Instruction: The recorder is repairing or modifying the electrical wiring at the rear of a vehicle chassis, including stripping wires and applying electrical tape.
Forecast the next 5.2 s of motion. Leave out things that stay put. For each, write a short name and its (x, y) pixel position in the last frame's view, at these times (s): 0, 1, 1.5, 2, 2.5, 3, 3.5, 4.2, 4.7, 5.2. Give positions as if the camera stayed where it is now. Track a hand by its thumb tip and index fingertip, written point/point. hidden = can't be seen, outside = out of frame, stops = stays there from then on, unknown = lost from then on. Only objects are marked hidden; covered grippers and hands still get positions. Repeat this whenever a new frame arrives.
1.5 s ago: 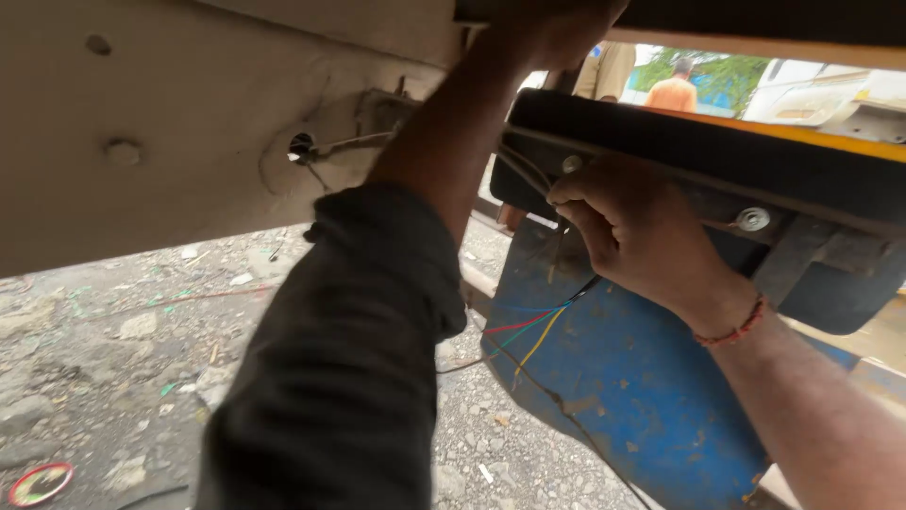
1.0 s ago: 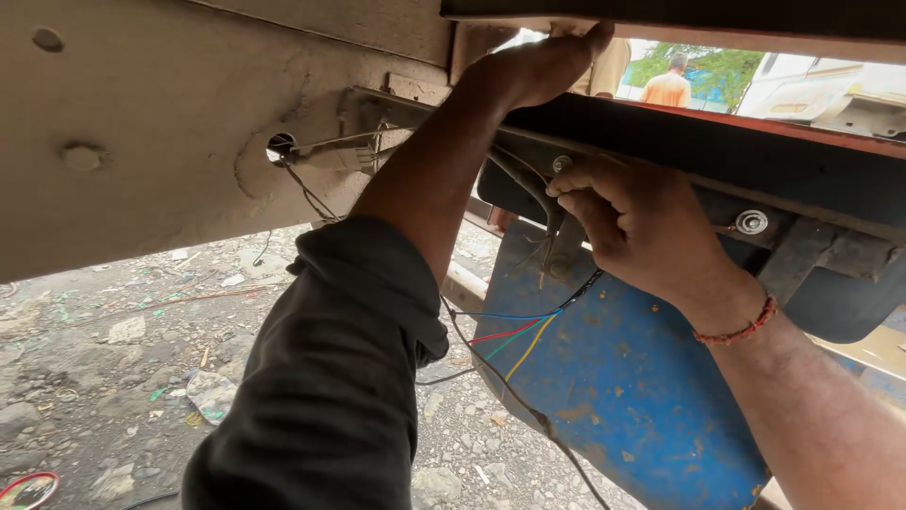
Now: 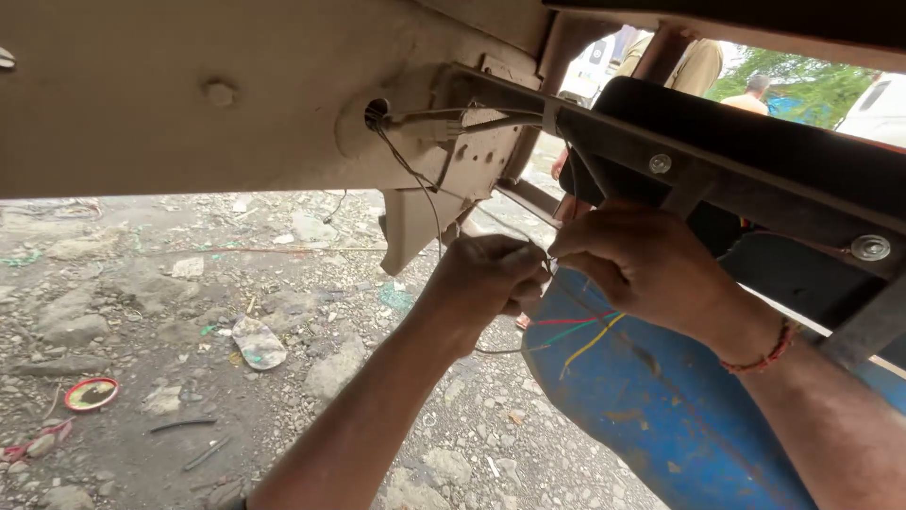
thin brown wire: (572, 167) (576, 179) (578, 178) (578, 177) (577, 171) (611, 187) (597, 143) (546, 151) (556, 156) (556, 158)
long dark wire with taped splice: (643, 356) (646, 357) (650, 362) (648, 364) (641, 371) (621, 393) stops
yellow wire: (589, 344) (589, 344) (589, 344) (589, 344) (589, 344) (589, 344) (589, 344) (628, 290) hidden hidden
left hand: (538, 258)/(542, 275) (543, 252)/(548, 267) (544, 254)/(550, 263) (542, 255)/(549, 265) (534, 267)/(540, 275) (597, 204)/(602, 169) (626, 187)/(626, 181) (519, 212)/(531, 199) (525, 202)/(542, 207) (528, 201)/(546, 204)
right hand: (562, 268)/(559, 256) (568, 271)/(560, 259) (571, 267)/(563, 260) (567, 270)/(562, 261) (572, 252)/(566, 234) (644, 195)/(652, 189) (700, 353)/(710, 339) (671, 310)/(660, 292) (573, 266)/(569, 265) (553, 275)/(551, 266)

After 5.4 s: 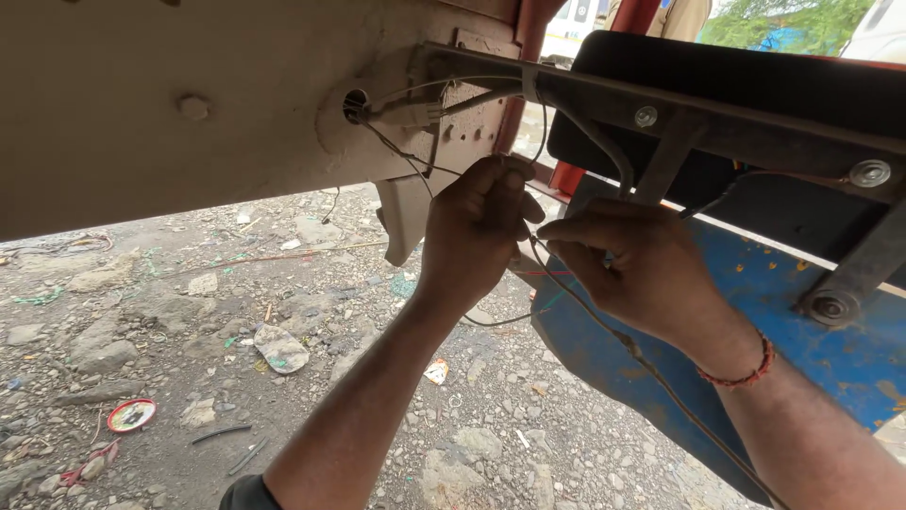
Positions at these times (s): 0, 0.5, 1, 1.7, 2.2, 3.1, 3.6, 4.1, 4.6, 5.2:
thin brown wire: (544, 127) (543, 124) (545, 119) (540, 118) (540, 120) (539, 109) (543, 123) (539, 122) (547, 122) (544, 114)
yellow wire: hidden hidden (605, 250) (590, 242) (591, 256) (586, 242) (587, 251) (580, 245) (585, 247) (581, 238)
left hand: (520, 174)/(536, 179) (520, 175)/(538, 178) (582, 186)/(588, 174) (587, 200)/(601, 191) (607, 206)/(604, 173) (598, 204)/(599, 198) (587, 210)/(592, 208) (582, 214)/(587, 207) (583, 209)/(584, 208) (573, 208)/(589, 200)
right hand: (551, 246)/(547, 237) (553, 248)/(549, 238) (625, 222)/(619, 204) (604, 194)/(608, 188) (615, 188)/(614, 177) (641, 192)/(615, 178) (609, 203)/(632, 248) (602, 212)/(607, 212) (611, 218)/(594, 197) (595, 211)/(603, 222)

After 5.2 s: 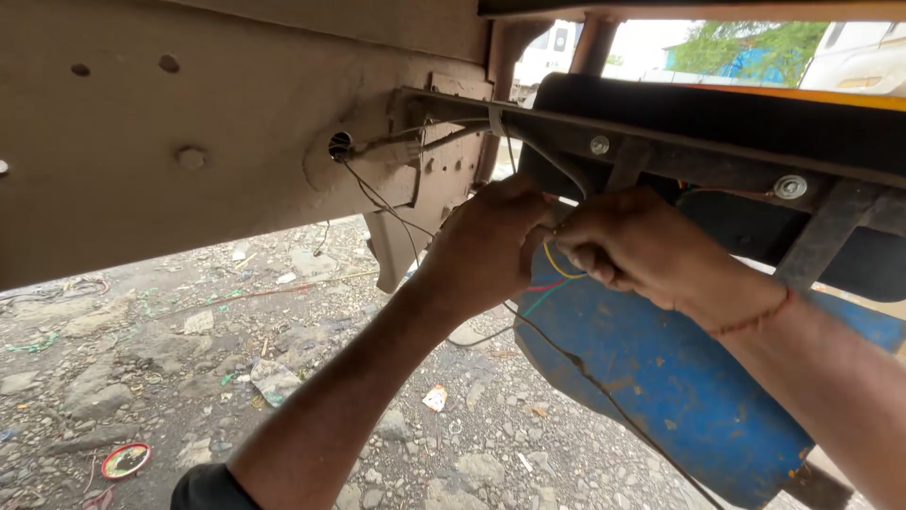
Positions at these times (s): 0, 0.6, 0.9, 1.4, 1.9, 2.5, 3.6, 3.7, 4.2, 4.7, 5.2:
thin brown wire: (511, 153) (519, 163) (538, 176) hidden hidden hidden hidden hidden hidden hidden hidden
long dark wire with taped splice: (576, 361) (576, 361) (576, 361) (588, 327) (592, 326) (577, 333) (586, 331) stops
left hand: (544, 235)/(557, 227) (546, 236)/(546, 225) (494, 298)/(482, 290) (517, 280)/(519, 287) (511, 253)/(518, 234) (507, 255)/(511, 233) (514, 253)/(510, 226) stops
right hand: (567, 236)/(576, 246) (550, 230)/(557, 215) (535, 246)/(530, 232) (514, 241)/(516, 232) (518, 237)/(519, 234) (530, 240)/(523, 229) (530, 246)/(528, 238) (533, 247)/(527, 239) (530, 255)/(524, 243) (527, 245)/(523, 234) (526, 254)/(521, 242)

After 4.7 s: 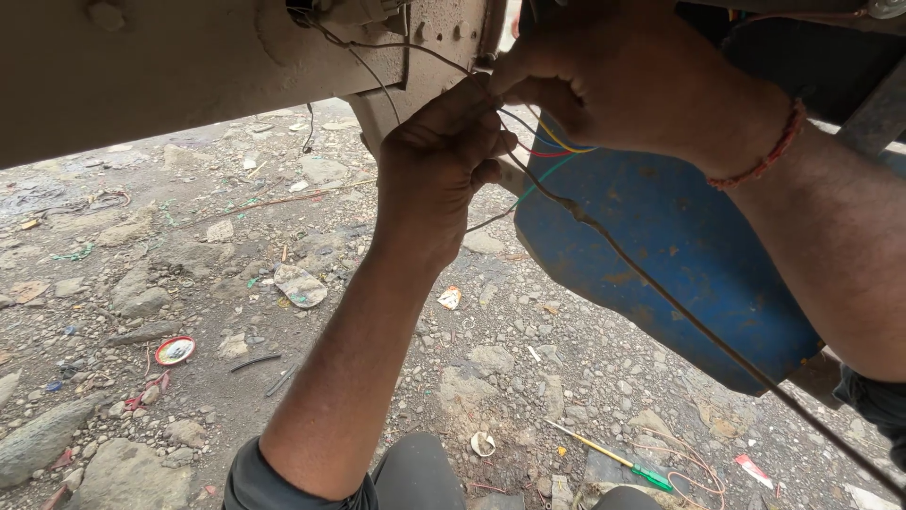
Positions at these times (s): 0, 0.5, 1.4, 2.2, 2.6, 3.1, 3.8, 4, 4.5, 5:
long dark wire with taped splice: (573, 208) (571, 209) (570, 215) (551, 233) stops
yellow wire: (555, 139) (553, 142) hidden (559, 95) (567, 97) (575, 119) (582, 110) (581, 118) (603, 117) (625, 116)
left hand: (493, 120)/(492, 82) (489, 124)/(489, 86) (493, 134)/(491, 97) (560, 35)/(555, 60) (593, 20)/(594, 50) (578, 31)/(578, 68) (585, 11)/(587, 40) (591, 7)/(588, 54) (617, 63)/(620, 59) (613, 52)/(618, 80)
right hand: (507, 104)/(501, 87) (508, 117)/(501, 100) (510, 118)/(496, 99) (551, 34)/(549, 2) (604, 35)/(621, 45) (612, 70)/(608, 34) (596, 52)/(621, 55) (605, 51)/(639, 15) (626, 28)/(636, 41) (628, 72)/(653, 44)

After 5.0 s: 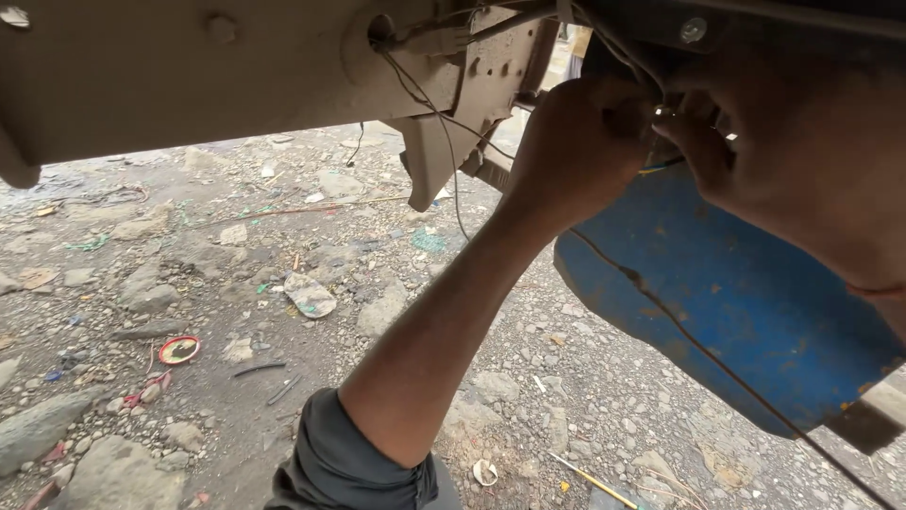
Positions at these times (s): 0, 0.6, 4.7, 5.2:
thin brown wire: (623, 60) hidden (527, 111) (527, 111)
yellow wire: (650, 170) (672, 162) (556, 217) (556, 217)
red wire: hidden hidden (558, 215) (587, 221)
right hand: (657, 131)/(682, 108) (686, 116)/(676, 112) (621, 219)/(603, 191) (621, 204)/(609, 198)

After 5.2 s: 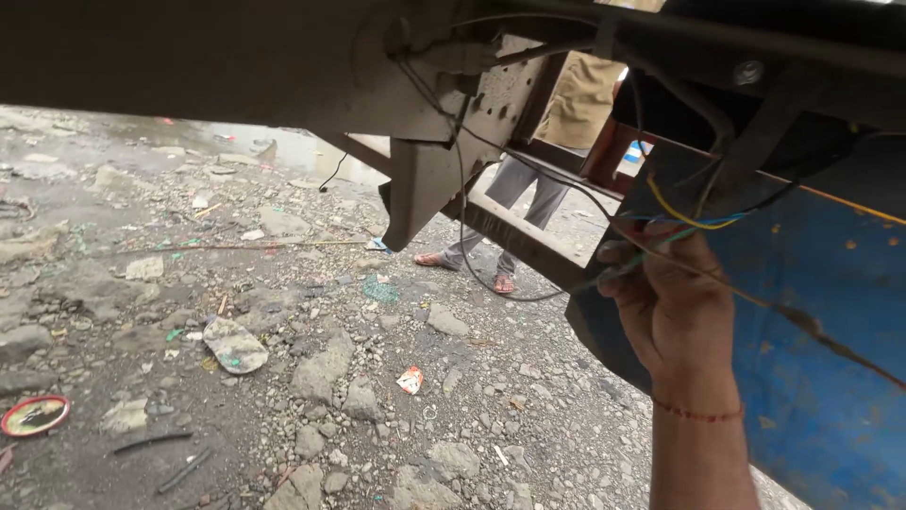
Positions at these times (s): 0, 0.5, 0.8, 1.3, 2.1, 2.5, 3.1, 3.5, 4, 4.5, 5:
long dark wire with taped splice: (801, 320) (801, 320) (801, 320) (801, 320) (754, 338) (735, 284) (749, 280) (740, 269) (735, 265) (733, 261) (724, 247)
red wire: (662, 238) (695, 240) (709, 231) (690, 261) (662, 250) hidden hidden hidden hidden hidden hidden
right hand: (663, 235)/(653, 228) (696, 260)/(699, 251) (700, 224)/(723, 194) (678, 246)/(677, 254) (606, 230)/(607, 226) (596, 224)/(604, 217) (594, 230)/(598, 222) (586, 230)/(587, 221) (583, 227)/(586, 215) (584, 224)/(586, 219) (581, 223)/(598, 206)

